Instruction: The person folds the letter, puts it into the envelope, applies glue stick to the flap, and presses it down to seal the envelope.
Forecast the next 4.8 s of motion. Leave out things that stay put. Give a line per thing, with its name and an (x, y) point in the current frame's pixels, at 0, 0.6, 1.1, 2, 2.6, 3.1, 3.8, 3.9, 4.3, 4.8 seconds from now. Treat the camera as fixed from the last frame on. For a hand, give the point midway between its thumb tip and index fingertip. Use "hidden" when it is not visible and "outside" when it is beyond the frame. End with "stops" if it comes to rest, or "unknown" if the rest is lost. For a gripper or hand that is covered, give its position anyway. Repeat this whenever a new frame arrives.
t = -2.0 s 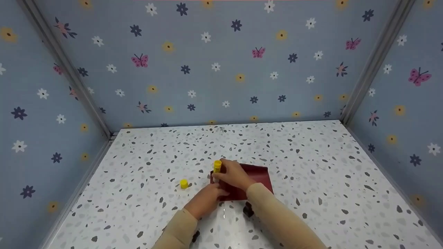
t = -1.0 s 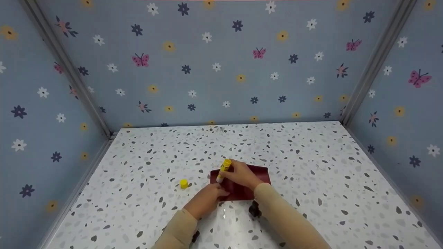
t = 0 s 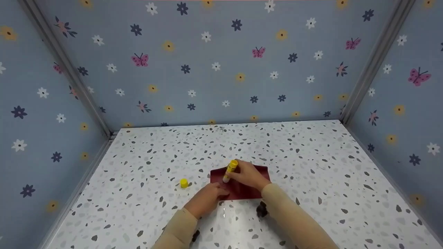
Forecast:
yellow glue stick: (230, 171) (237, 171) (242, 171) (249, 171) (255, 170) (262, 169) (271, 167) (272, 167) (271, 167) (263, 167)
right hand: (222, 168) (229, 168) (234, 168) (241, 168) (248, 167) (255, 166) (264, 165) (264, 165) (263, 165) (255, 165)

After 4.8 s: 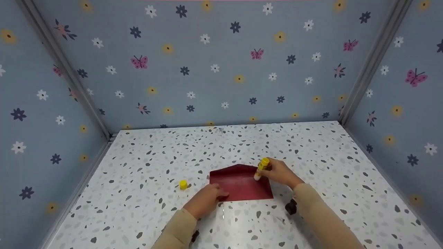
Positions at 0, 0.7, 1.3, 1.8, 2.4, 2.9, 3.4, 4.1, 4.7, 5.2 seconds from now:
yellow glue stick: (262, 168) (254, 170) (244, 171) (238, 171) (242, 164) (247, 159) (248, 159) (242, 164) (239, 167) (235, 168)
left hand: (220, 193) (220, 192) (219, 193) (220, 193) (219, 193) (221, 192) (221, 184) (234, 163) (233, 161) (230, 161)
right hand: (254, 166) (246, 168) (236, 169) (229, 169) (234, 162) (241, 155) (243, 154) (239, 159) (236, 164) (235, 172)

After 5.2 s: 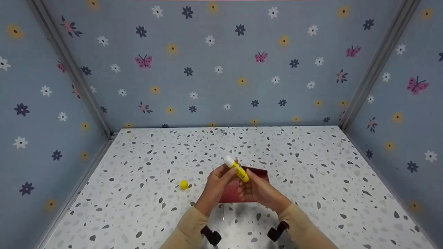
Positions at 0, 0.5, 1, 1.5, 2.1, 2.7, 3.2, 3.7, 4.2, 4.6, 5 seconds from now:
right hand: (237, 173) (238, 169) (234, 178) (232, 177) (234, 181) (232, 184) (232, 183) (229, 183) (232, 185) (230, 182) (230, 177)

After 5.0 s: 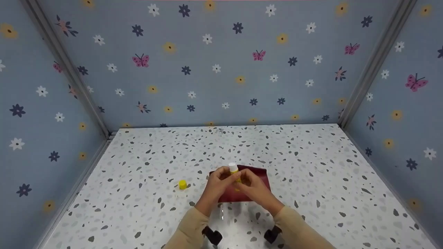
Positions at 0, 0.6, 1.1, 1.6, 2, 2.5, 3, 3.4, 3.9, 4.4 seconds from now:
yellow glue stick: (235, 177) (237, 178) (241, 179) (242, 179) (242, 179) (243, 179) (244, 179) (243, 179) (241, 180) (238, 181)
yellow glue stick cap: (183, 185) (183, 185) (183, 185) (183, 185) (183, 185) (182, 187) (186, 181) (201, 172) (214, 171) (224, 173)
left hand: (233, 169) (233, 171) (211, 174) (188, 178) (182, 184) (180, 184) (185, 178) (201, 169) (212, 166) (222, 168)
right hand: (229, 177) (230, 177) (234, 179) (235, 179) (236, 179) (237, 179) (238, 178) (237, 179) (235, 180) (233, 181)

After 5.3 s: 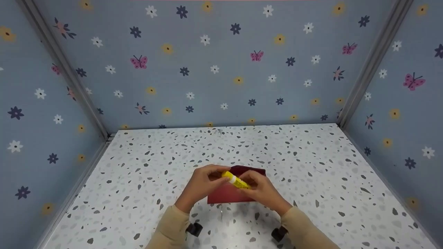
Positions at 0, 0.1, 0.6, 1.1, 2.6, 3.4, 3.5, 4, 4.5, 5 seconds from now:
yellow glue stick: (239, 183) (239, 183) (238, 183) (239, 184) (253, 179) (283, 170) (285, 169) (301, 166) (308, 164) (308, 164)
yellow glue stick cap: (226, 176) (227, 176) (229, 178) (230, 178) (250, 171) (283, 162) (286, 160) (305, 158) (311, 157) (311, 156)
left hand: (225, 170) (225, 171) (227, 173) (229, 172) (225, 172) (214, 174) (212, 174) (203, 175) (197, 176) (196, 175)
right hand: (234, 182) (233, 181) (232, 182) (232, 183) (247, 179) (275, 167) (278, 166) (293, 161) (300, 160) (300, 158)

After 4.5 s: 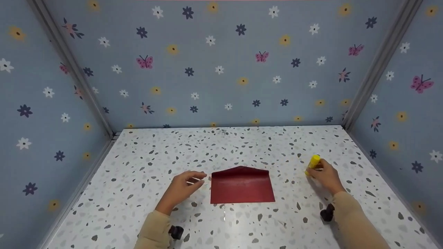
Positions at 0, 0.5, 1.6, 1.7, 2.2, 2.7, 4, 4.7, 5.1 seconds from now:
left hand: (201, 176) (199, 175) (205, 169) (206, 168) (216, 163) (225, 163) (229, 181) stops
right hand: (304, 162) (304, 160) (302, 146) (300, 145) (276, 151) (254, 162) (243, 179) (242, 182) (240, 182)

